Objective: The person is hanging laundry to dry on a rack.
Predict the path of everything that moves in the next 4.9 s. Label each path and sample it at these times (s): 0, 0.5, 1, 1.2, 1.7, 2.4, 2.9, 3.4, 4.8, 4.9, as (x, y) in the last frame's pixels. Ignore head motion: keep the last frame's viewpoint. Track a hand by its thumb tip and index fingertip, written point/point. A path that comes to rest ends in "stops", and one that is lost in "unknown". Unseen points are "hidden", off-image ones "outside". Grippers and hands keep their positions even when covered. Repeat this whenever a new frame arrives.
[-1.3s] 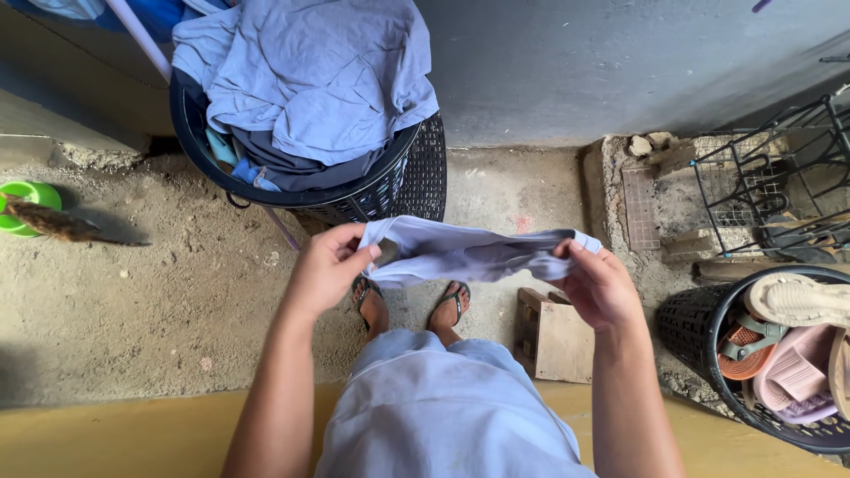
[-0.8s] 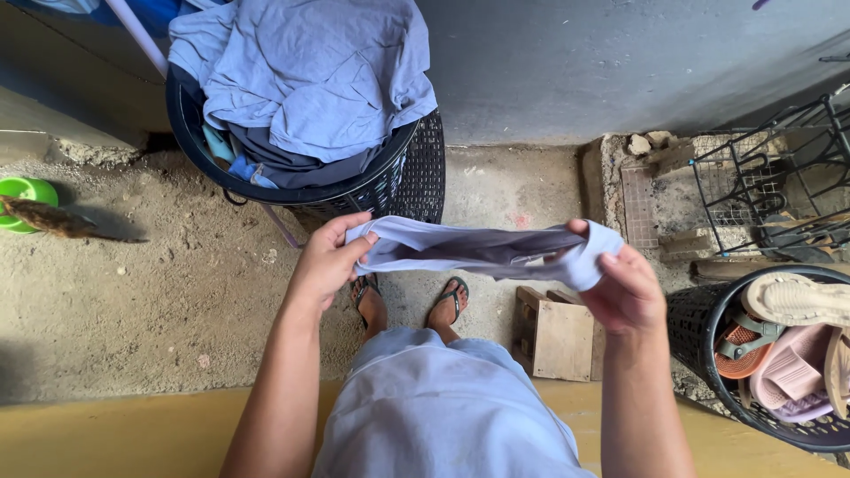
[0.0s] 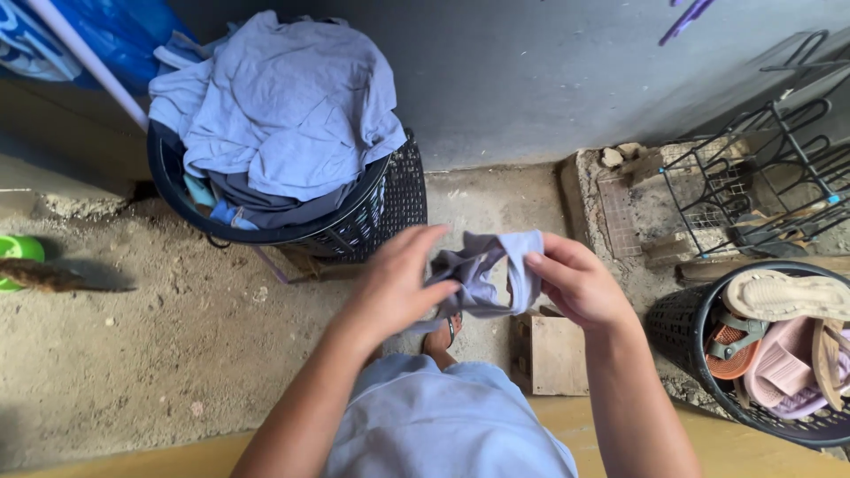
lavender-grey tank top: (486, 274) (518, 242) (545, 201) (551, 199) (532, 207) (523, 210) (534, 203) (577, 247) (664, 268) (713, 279)
purple wire hanger: hidden hidden outside outside outside (748, 224) (627, 230) (661, 230) (746, 197) (841, 181)
left hand: (452, 286)/(442, 228) (539, 196)/(556, 167) (591, 120)/(653, 85) (602, 115)/(668, 85) (592, 116)/(614, 89) (577, 142)/(561, 163) (560, 99)/(557, 121) (553, 183)/(541, 155) (688, 151)/(720, 127) (737, 167)/(800, 107)
right hand: (535, 255)/(513, 247) (596, 170)/(585, 166) outside outside (787, 86)/(794, 92) (771, 290)/(701, 296) (656, 262)/(634, 275) (682, 217)/(687, 244) outside outside

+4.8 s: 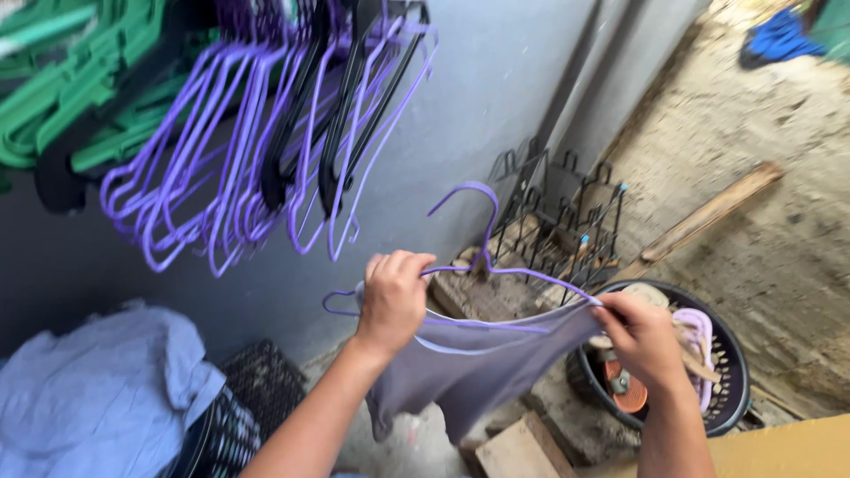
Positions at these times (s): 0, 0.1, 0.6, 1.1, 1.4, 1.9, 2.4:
lavender-grey tank top: (471, 365) (501, 357) (569, 224) (575, 194) stops
purple wire hanger: (475, 292) (507, 261) (653, 75) (634, 74) (642, 94) hidden hidden
left hand: (425, 279)/(431, 257) (453, 278)/(451, 234) (464, 283)/(455, 230) (431, 296)/(418, 249) (404, 340)/(386, 298) (246, 434)/(209, 407) outside
right hand: (595, 312)/(595, 304) (624, 291)/(626, 284) (754, 152)/(764, 144) (673, 162)/(704, 142) (573, 223)/(594, 203) (326, 377)/(322, 354) (168, 453)/(143, 417)

